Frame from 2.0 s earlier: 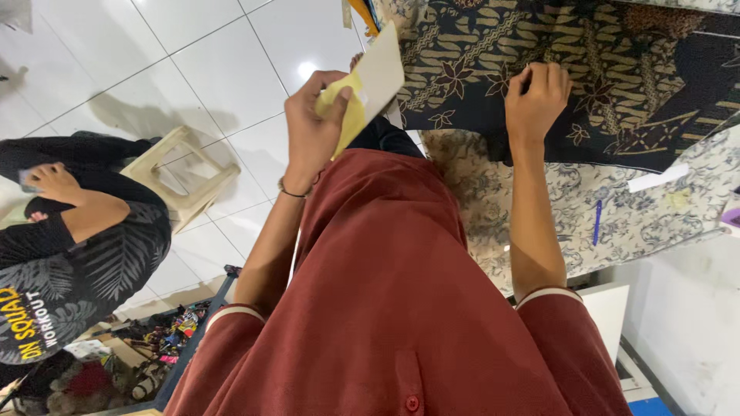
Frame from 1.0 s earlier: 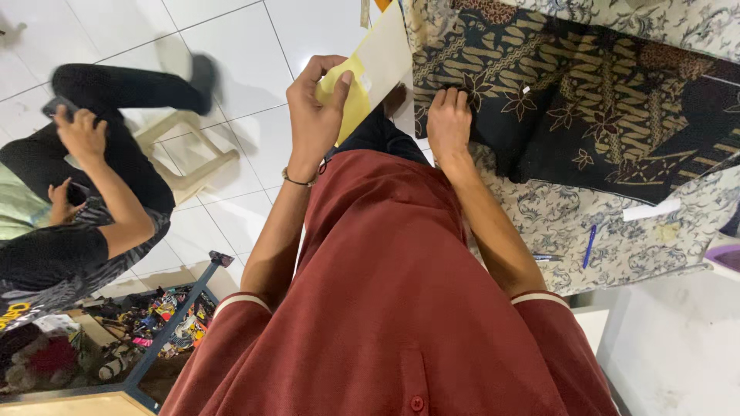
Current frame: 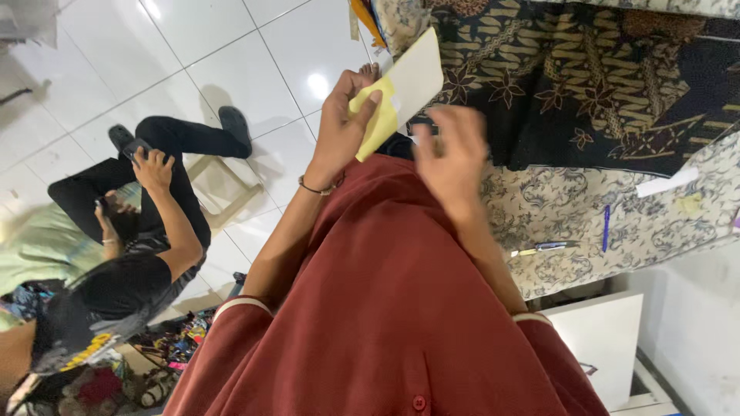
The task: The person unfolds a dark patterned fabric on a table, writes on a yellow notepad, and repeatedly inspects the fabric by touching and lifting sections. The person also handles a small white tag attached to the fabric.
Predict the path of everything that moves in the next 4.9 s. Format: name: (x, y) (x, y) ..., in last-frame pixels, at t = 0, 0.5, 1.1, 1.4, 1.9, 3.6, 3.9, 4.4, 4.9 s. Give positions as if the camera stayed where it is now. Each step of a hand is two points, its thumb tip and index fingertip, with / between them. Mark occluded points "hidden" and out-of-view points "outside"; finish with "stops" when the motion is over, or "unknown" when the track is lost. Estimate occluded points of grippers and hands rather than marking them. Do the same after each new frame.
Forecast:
yellow and white label sheet: (399, 92) (393, 119) (395, 117) (397, 107) (403, 108) (418, 102) (423, 98) (414, 90) (403, 91)
blue pen: (606, 228) (606, 228) (606, 228) (606, 228) (606, 228) hidden (491, 109) (459, 113) (446, 123)
left hand: (377, 95)/(372, 94) (388, 118)/(380, 115) (390, 121)/(379, 117) (382, 116)/(374, 112) (380, 113)/(373, 102) (410, 82)/(413, 65) (408, 75)/(410, 59) (400, 61)/(401, 35) (392, 62)/(390, 48)
right hand: (436, 128)/(444, 118) (399, 125)/(407, 112) (403, 123)/(408, 116) stops

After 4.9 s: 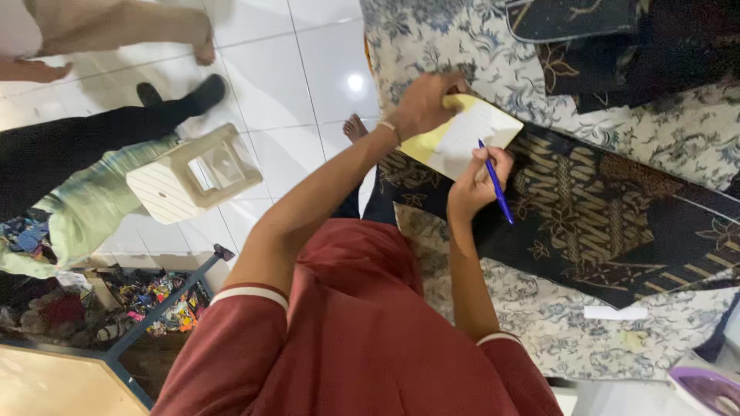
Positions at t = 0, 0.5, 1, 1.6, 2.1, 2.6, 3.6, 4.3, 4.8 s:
yellow and white label sheet: (460, 136) (465, 137) (461, 138) (463, 139) (463, 141) (463, 144) (476, 152) (462, 159) (433, 166)
blue pen: (496, 181) (489, 156) (482, 153) (479, 152) (477, 155) (481, 160) (572, 314) (583, 311) (583, 311)
left hand: (460, 108)/(463, 96) (459, 117)/(461, 99) (460, 120)/(461, 97) (462, 120)/(461, 97) (462, 121)/(461, 100) (461, 123)/(460, 103) (468, 127)/(464, 120) (438, 160)/(436, 155) (437, 175)/(440, 159)
right hand: (482, 150)/(482, 151) (472, 134)/(472, 135) (467, 133)/(470, 135) (465, 133)/(468, 134) (464, 134)/(467, 136) (467, 139)/(469, 140) (555, 308)/(570, 319) (443, 180)/(462, 171) (445, 180)/(453, 176)

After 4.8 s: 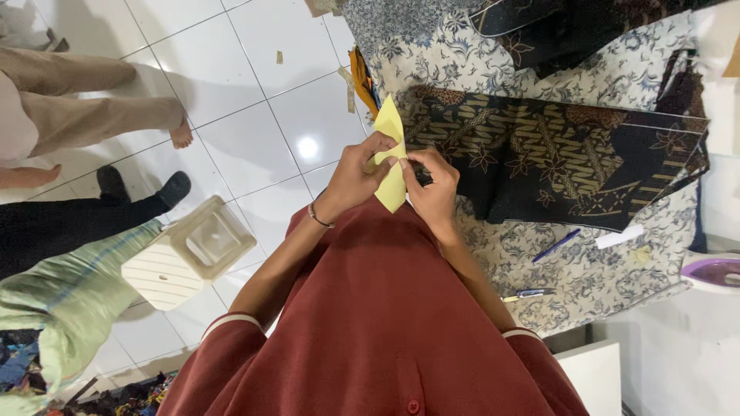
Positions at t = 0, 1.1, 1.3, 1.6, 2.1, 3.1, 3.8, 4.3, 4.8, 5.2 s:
yellow and white label sheet: (390, 153) (375, 132) (375, 132) (373, 131) (366, 130) (395, 130) (349, 134) (354, 136) (377, 143) (380, 152)
dark batik patterned fabric: (549, 156) (549, 156) (549, 156) (549, 156) (556, 150) (559, 165) (529, 152) (522, 153) stops
left hand: (395, 159)/(393, 145) (366, 139)/(362, 130) (365, 138)/(361, 128) (364, 137)/(360, 127) (357, 135)/(354, 127) (384, 135)/(381, 135) (339, 145)/(330, 151) (348, 146)/(338, 150) (383, 153)/(370, 153) (381, 154)/(366, 153)
right hand: (404, 161)/(409, 155) (488, 148)/(498, 142) (474, 161)/(488, 148) (436, 172)/(453, 157) (440, 166)/(443, 165) (427, 176)/(441, 158) (415, 161)/(419, 154) (409, 159)/(416, 157) (386, 157)/(392, 147) (391, 155)/(393, 151)

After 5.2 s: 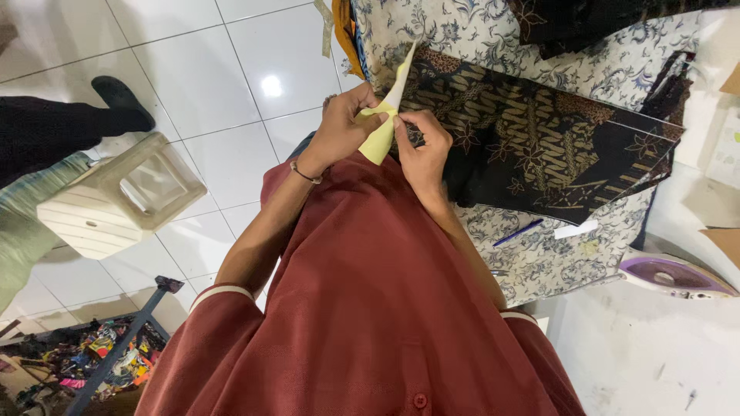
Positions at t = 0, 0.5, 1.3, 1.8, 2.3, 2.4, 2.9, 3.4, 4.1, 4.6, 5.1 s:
yellow and white label sheet: (385, 113) (366, 89) (363, 91) (362, 94) (363, 94) (361, 94) (363, 94) (365, 94) (378, 84) (394, 86) (405, 64)
dark batik patterned fabric: (526, 139) (526, 139) (526, 139) (526, 139) (526, 139) (526, 139) (526, 139) (526, 139) (526, 139) (546, 141) (521, 113)
small white sticker: hidden (474, 122) (478, 116) (477, 115) (475, 113) (474, 112) (463, 117) (461, 123) (459, 120) (487, 129) (487, 129)
left hand: (384, 115)/(368, 112) (357, 93)/(344, 96) (356, 96)/(339, 100) (353, 98)/(338, 100) (355, 100)/(339, 101) (355, 100)/(339, 101) (357, 98)/(340, 101) (357, 98)/(344, 100) (367, 87)/(355, 89) (378, 86)/(365, 84) (394, 64)/(391, 58)
right hand: (397, 119)/(400, 114) (469, 121)/(471, 120) (479, 118)/(479, 119) (480, 110)/(479, 114) (474, 112)/(479, 109) (474, 112)/(482, 105) (465, 117)/(464, 115) (462, 121)/(462, 122) (456, 119)/(477, 113) (426, 120)/(445, 115) (368, 112)/(376, 109)

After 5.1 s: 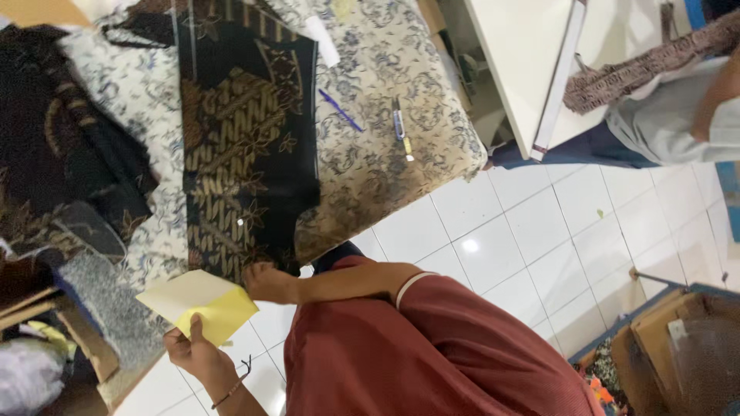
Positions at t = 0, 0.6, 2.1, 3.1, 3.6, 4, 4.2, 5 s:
yellow and white label sheet: (199, 304) (139, 345) (184, 288) (145, 346) stops
dark batik patterned fabric: (249, 150) (265, 138) (238, 161) (238, 161) (238, 161) (243, 159) (235, 164) (236, 167)
small white sticker: hidden hidden hidden hidden (187, 228) (187, 228) (189, 219) (202, 218)
left hand: (197, 317)/(190, 325) (134, 361)/(117, 360) (204, 296)/(194, 311) (160, 357)/(157, 369) stops
right hand: (265, 285)/(264, 276) (254, 250)/(252, 238) (202, 298)/(193, 292) (224, 202)/(226, 202) (245, 262)/(237, 251) (253, 259)/(241, 251) (235, 232)/(218, 202) (256, 263)/(241, 256)

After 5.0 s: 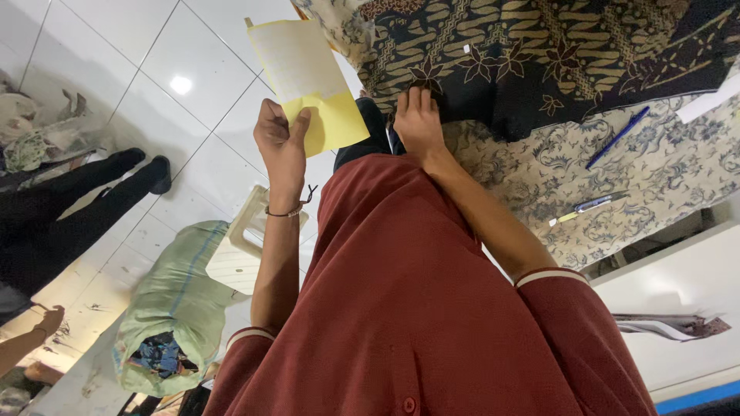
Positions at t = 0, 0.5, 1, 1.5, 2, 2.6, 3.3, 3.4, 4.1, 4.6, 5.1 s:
yellow and white label sheet: (309, 87) (307, 88) (318, 88) (325, 107) (348, 104) (376, 95) (368, 107) (367, 107) (366, 105) (346, 107) (326, 107)
small white sticker: hidden hidden hidden hidden hidden hidden hidden hidden hidden (448, 75) (468, 43)
left hand: (305, 111)/(292, 122) (306, 112)/(294, 119) (311, 111)/(297, 113) (326, 123)/(321, 108) (346, 121)/(351, 114) (379, 124)/(381, 110) (379, 127)/(380, 117) (378, 126)/(380, 117) (378, 125)/(379, 114) (354, 122)/(352, 109) (335, 122)/(334, 111)
right hand: (402, 116)/(406, 98) (427, 91)/(431, 88) (387, 120)/(386, 98) (438, 95)/(442, 94) (565, 83)/(575, 74) (388, 127)/(395, 122) (386, 128)/(392, 121) (385, 129)/(391, 121) (387, 128)/(392, 119) (445, 86)/(449, 84) (460, 63)/(466, 55)

